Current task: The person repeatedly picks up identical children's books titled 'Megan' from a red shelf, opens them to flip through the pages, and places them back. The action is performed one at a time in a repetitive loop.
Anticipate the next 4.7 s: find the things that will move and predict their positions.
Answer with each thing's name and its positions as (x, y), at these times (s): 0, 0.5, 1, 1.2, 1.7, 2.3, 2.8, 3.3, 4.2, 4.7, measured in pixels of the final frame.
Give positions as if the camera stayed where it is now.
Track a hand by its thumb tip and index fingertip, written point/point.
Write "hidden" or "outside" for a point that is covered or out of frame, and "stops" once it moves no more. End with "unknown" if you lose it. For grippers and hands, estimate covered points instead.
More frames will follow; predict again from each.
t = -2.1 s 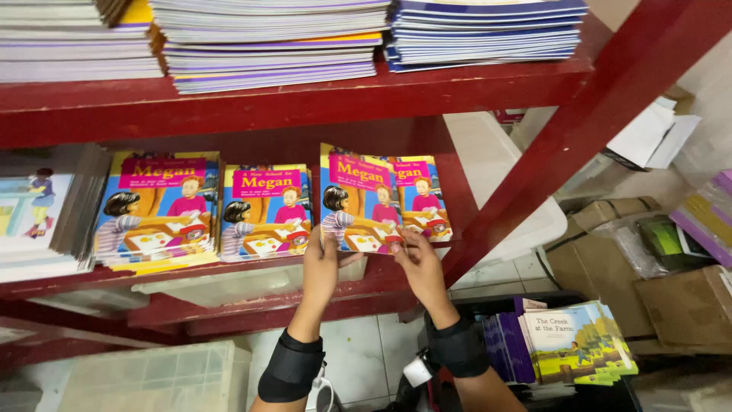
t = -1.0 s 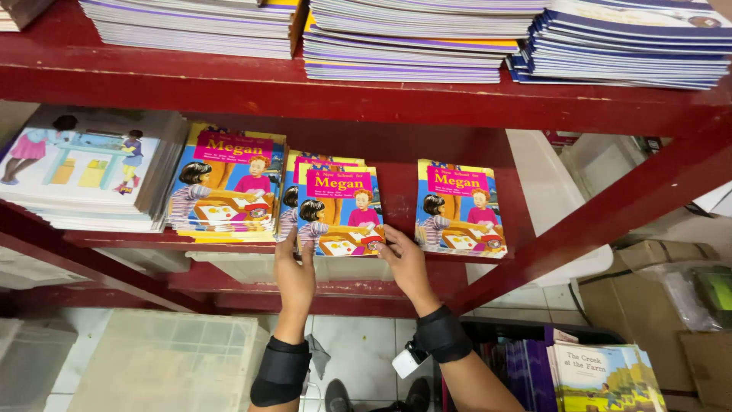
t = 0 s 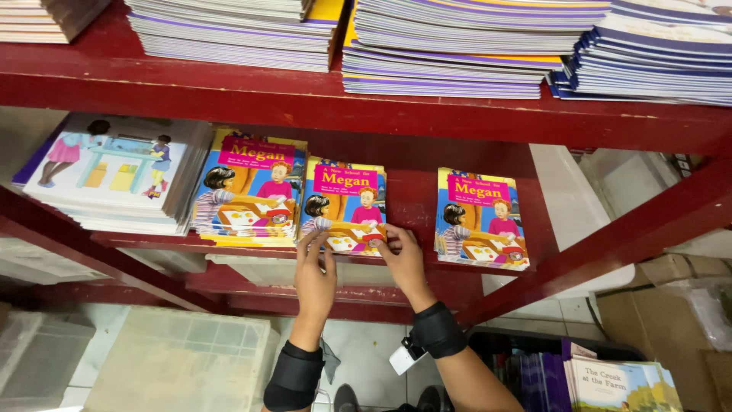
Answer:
Megan picture book: (480, 219) (480, 219) (480, 219) (471, 211) (462, 216) (437, 192) (481, 226) (493, 236) (442, 231) (461, 226)
left hand: (329, 250)/(327, 234) (391, 247)/(395, 234) (468, 260)/(476, 232) (472, 264)/(480, 234) (457, 264)/(464, 251) (413, 233)/(412, 217) (468, 276)/(474, 263) (457, 250)/(458, 240) (359, 247)/(345, 232) (390, 260)/(383, 236)
right hand: (376, 242)/(384, 225) (413, 237)/(414, 227) (489, 233)/(483, 229) (495, 231)/(489, 228) (494, 220)/(487, 217) (467, 225)/(465, 215) (544, 252)/(487, 227) (529, 263)/(504, 244) (509, 271)/(509, 256) (484, 264)/(494, 242)

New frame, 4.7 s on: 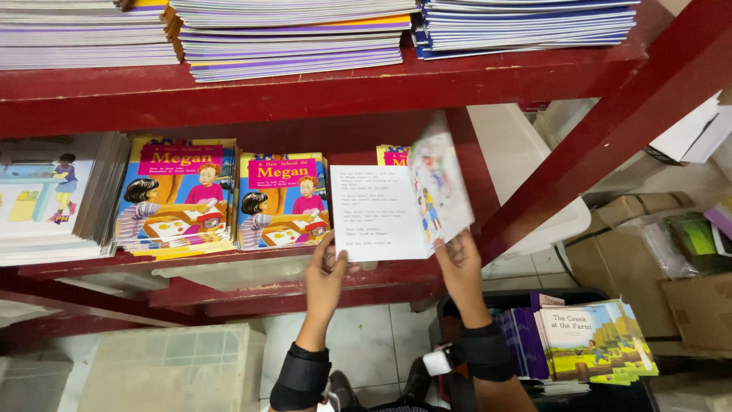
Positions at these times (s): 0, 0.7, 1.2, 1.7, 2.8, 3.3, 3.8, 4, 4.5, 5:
Megan picture book: (406, 208) (385, 208) (391, 201) (335, 196) (291, 208) (281, 204) stops
Megan picture book: (393, 157) (393, 157) (393, 157) (393, 157) (393, 157) (393, 157) (393, 157) (393, 157) (467, 187) (477, 190)
left hand: (345, 252)/(335, 230) (339, 248)/(345, 228) (368, 245)/(370, 226) (353, 239)/(330, 212) (284, 259)/(267, 236) (317, 245)/(307, 219) (393, 239)/(393, 208) (407, 239)/(407, 210) (409, 251)/(405, 223) (415, 258)/(409, 233)
right hand: (437, 242)/(445, 219) (412, 251)/(422, 234) (421, 231)/(426, 211) (351, 257)/(352, 232) (333, 244)/(333, 223) (365, 244)/(367, 228) (448, 240)/(445, 232) (457, 241)/(454, 235) (455, 236)/(459, 226) (471, 235)/(460, 228)

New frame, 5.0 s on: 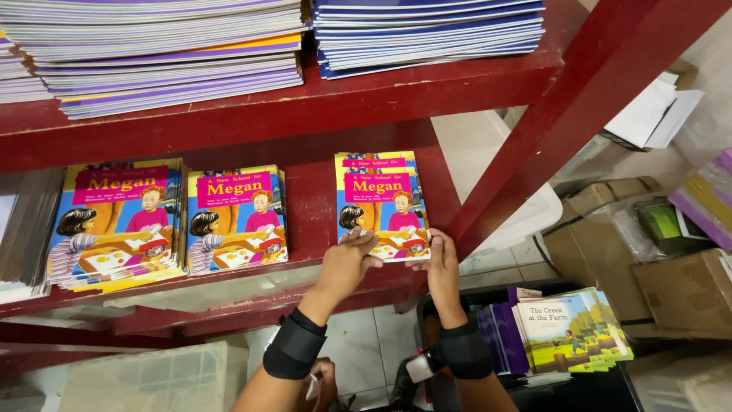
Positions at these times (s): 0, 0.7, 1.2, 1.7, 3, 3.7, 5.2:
Megan picture book: (383, 215) (348, 209) (338, 218) (341, 214) (307, 228) (243, 216) (211, 231)
left hand: (383, 264)/(376, 239) (320, 237)/(305, 218) (301, 256)/(256, 235) (308, 259)/(284, 241) (309, 242)/(310, 235) (289, 238)/(268, 215) (253, 259)/(244, 240)
right hand: (438, 237)/(428, 230) (422, 245)/(433, 230) (431, 243)/(437, 228) (388, 246)/(401, 224) (347, 255)/(355, 234) (301, 282)/(295, 251) (279, 260)/(297, 223)

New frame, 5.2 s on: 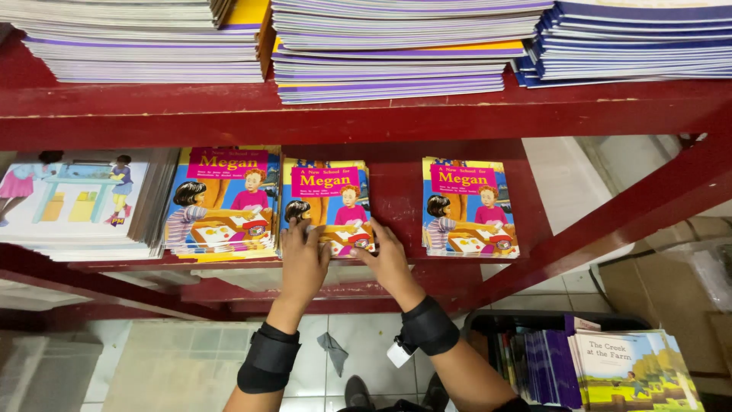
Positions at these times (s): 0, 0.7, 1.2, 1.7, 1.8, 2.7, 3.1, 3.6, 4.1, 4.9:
Megan picture book: (327, 212) (352, 204) stops
Megan picture book: (470, 208) (470, 208) (464, 212) (470, 218) (471, 221) (481, 206) (487, 191) (454, 207) (461, 206) (430, 200)
left hand: (327, 245)/(320, 227) (341, 243)/(348, 225) (416, 249)/(417, 230) (436, 250)/(436, 233) (433, 244)/(431, 233) (444, 234)/(447, 210) (468, 210)/(473, 194) (468, 266)/(470, 231) (469, 256)/(472, 238) (382, 224)/(343, 199)
right hand: (351, 250)/(370, 216) (457, 228)/(481, 210) (459, 245)/(493, 219) (475, 250)/(497, 223) (482, 245)/(498, 226) (471, 250)/(520, 221) (391, 364)/(379, 343) (484, 247)/(491, 246) (498, 238)/(502, 233) (495, 248)/(503, 235)

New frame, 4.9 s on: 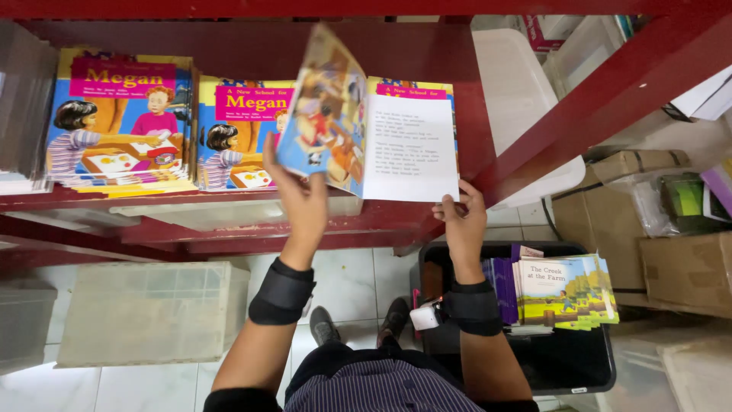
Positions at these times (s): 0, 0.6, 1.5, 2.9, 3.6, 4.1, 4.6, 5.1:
Megan picture book: (365, 135) (362, 145) (307, 150) (252, 154) (247, 154) (241, 143) stops
Megan picture book: (412, 89) (412, 89) (412, 89) (412, 89) (412, 89) (412, 89) (412, 89) (435, 156)
left hand: (317, 166)/(268, 135) (292, 187)/(275, 164) (290, 187)/(275, 163) (252, 195)/(227, 178) (239, 201)/(242, 187) (321, 192)/(319, 182) (423, 197)/(423, 168) (423, 216)/(420, 185)
right hand: (447, 195)/(456, 181) (411, 181)/(423, 160) (348, 209)/(354, 208) (294, 206)/(310, 167) (297, 207)/(323, 160) (376, 187)/(384, 169) (434, 198)/(443, 181) (457, 192)/(449, 181)

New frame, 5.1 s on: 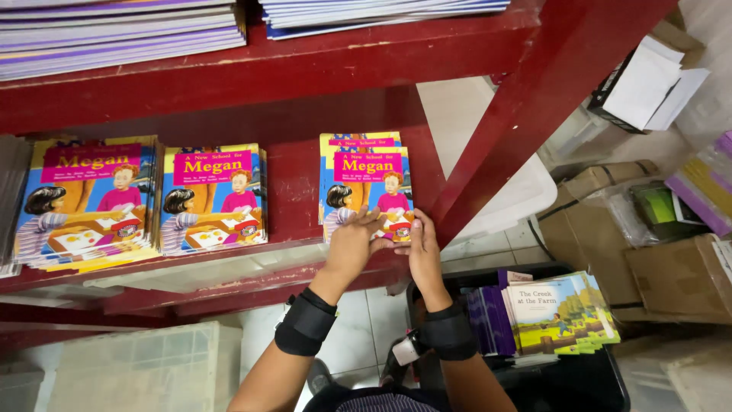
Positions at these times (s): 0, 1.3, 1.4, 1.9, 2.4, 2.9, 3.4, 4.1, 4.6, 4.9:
Megan picture book: (368, 197) (325, 195) (326, 200) (336, 191) (301, 199) (324, 200) (258, 187) (241, 199) (227, 198) (227, 198)
left hand: (390, 246)/(384, 217) (262, 232)/(226, 220) (265, 244)/(233, 232) (276, 250)/(262, 237) (284, 246)/(269, 214) (282, 256)/(281, 223) (284, 246)/(259, 213) (232, 251)/(212, 228) (227, 253)/(205, 226) (281, 245)/(284, 233)
right hand: (418, 221)/(412, 210) (410, 227)/(420, 210) (414, 225)/(423, 210) (366, 235)/(382, 207) (340, 245)/(343, 229) (359, 225)/(377, 197) (288, 252)/(287, 224) (281, 245)/(288, 215) (281, 245)/(290, 208) (337, 233)/(346, 215)

